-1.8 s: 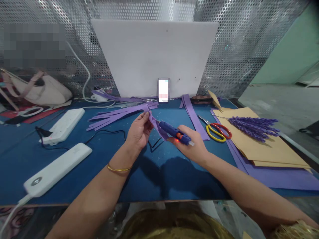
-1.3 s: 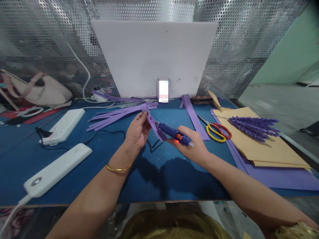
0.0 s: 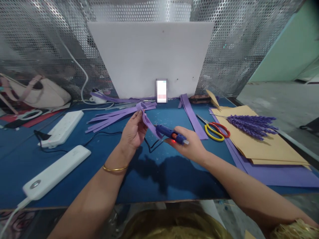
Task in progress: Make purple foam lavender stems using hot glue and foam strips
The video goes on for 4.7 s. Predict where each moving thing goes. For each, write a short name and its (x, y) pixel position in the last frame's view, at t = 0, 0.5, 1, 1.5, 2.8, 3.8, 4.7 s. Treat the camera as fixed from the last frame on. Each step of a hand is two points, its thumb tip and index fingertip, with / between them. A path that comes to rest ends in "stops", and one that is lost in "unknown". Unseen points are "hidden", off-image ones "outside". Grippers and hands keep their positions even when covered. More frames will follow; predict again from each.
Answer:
blue hot glue gun: (170, 134) (181, 124) (176, 121) stops
long purple foam strip: (143, 112) (141, 111) (130, 122) (136, 127) (149, 135) (148, 137) (146, 137)
left hand: (145, 109)/(142, 112) (147, 112)/(143, 112) (156, 118)/(149, 116) (163, 123)/(157, 121) (169, 135)/(167, 137) (172, 134)/(171, 131) (170, 132)/(170, 130)
right hand: (165, 140)/(177, 141) (176, 126)/(176, 126) (184, 121)/(189, 119) (175, 126)/(177, 123) (178, 123)/(183, 126) (176, 127)/(182, 130) (174, 129)/(178, 132)

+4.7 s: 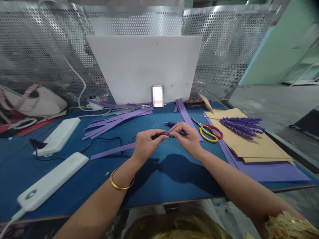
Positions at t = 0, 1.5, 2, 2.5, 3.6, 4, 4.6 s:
left hand: (166, 135)/(167, 134) (162, 131)/(162, 135) (156, 126)/(153, 135) (155, 124)/(151, 133) (159, 132)/(156, 138) (158, 132)/(154, 139) unknown

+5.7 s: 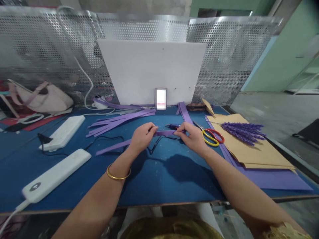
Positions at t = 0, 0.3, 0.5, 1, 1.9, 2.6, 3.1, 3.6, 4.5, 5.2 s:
long purple foam strip: (140, 139) (148, 129) (146, 122) (143, 121) (145, 120) (143, 124) (142, 135) (143, 137) (138, 140) (138, 140)
red and yellow handled scissors: (210, 135) (210, 135) (210, 135) (210, 135) (203, 135) (207, 137) stops
left hand: (156, 127)/(154, 133) (146, 119)/(150, 136) (159, 123)/(160, 129) (151, 120)/(147, 123) (155, 124)/(151, 122) (158, 126)/(153, 124) (160, 130)/(159, 132) (162, 130)/(163, 132) (167, 136)/(167, 136) (167, 136)/(169, 137)
right hand: (175, 131)/(179, 134) (179, 126)/(182, 131) (177, 128)/(180, 133) (172, 135)/(177, 136) (203, 136)/(207, 135) (173, 135)/(179, 131) (179, 129)/(179, 134) (178, 130)/(179, 135) (173, 135)/(175, 140) (172, 137)/(173, 140)

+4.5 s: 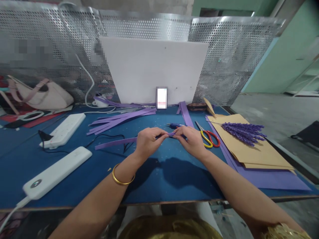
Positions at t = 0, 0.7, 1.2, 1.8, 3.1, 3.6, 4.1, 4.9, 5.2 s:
long purple foam strip: (140, 139) (140, 138) (140, 139) (142, 139) (149, 102) (158, 105) (165, 108) stops
left hand: (168, 135)/(169, 135) (169, 135)/(170, 136) (168, 135)/(169, 136) (167, 135)/(166, 137) (149, 106)/(147, 107) (166, 103)/(165, 110) (169, 108)/(171, 113) (169, 107)/(168, 114) (169, 107)/(168, 114)
right hand: (175, 134)/(176, 139) (174, 136)/(174, 139) (175, 134)/(176, 138) (179, 129)/(179, 132) (210, 88)/(212, 90) (191, 92)/(193, 90) (170, 105)/(172, 107) (184, 93)/(181, 97) (189, 90)/(188, 93)

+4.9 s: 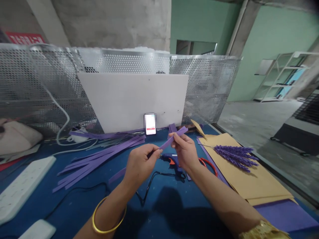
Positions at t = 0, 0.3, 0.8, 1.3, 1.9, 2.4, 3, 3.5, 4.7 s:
long purple foam strip: (156, 152) (156, 152) (153, 149) (154, 152) (158, 145) (158, 149) (157, 153) (162, 148) (191, 136)
left hand: (160, 149)/(160, 156) (160, 150)/(159, 157) (157, 148)/(157, 154) (163, 150)/(162, 160) (161, 147)/(161, 155) (158, 146)/(159, 148) (146, 138)/(147, 149) (164, 150)/(163, 162) (163, 149)/(161, 162)
right hand: (174, 133)/(171, 135) (178, 130)/(178, 130) (183, 128)/(173, 130) (163, 145)/(164, 150) (168, 139)/(171, 144) (160, 149)/(166, 154) (163, 147)/(169, 152) (168, 142)/(172, 148) (166, 141)/(166, 146)

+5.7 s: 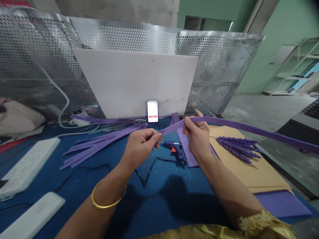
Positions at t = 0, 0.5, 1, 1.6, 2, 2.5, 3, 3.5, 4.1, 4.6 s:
long purple foam strip: (217, 121) (217, 122) (206, 116) (180, 125) (177, 126) (167, 133) (162, 136) (158, 136) (158, 137) (149, 147)
left hand: (161, 133)/(161, 143) (162, 132)/(163, 140) (163, 134)/(161, 145) (161, 137)/(159, 147) (163, 139)/(161, 150) (165, 138)/(163, 148) (164, 137)/(163, 147) (163, 136)/(161, 145) (164, 137)/(163, 146) (166, 138)/(164, 149)
right hand: (184, 116)/(186, 127) (180, 119)/(180, 127) (165, 129)/(168, 134) (187, 113)/(187, 117) (173, 123)/(172, 126) (170, 124)/(170, 128) (171, 124)/(171, 128) (178, 119)/(171, 125) (174, 123)/(174, 128) (167, 131)/(169, 135)

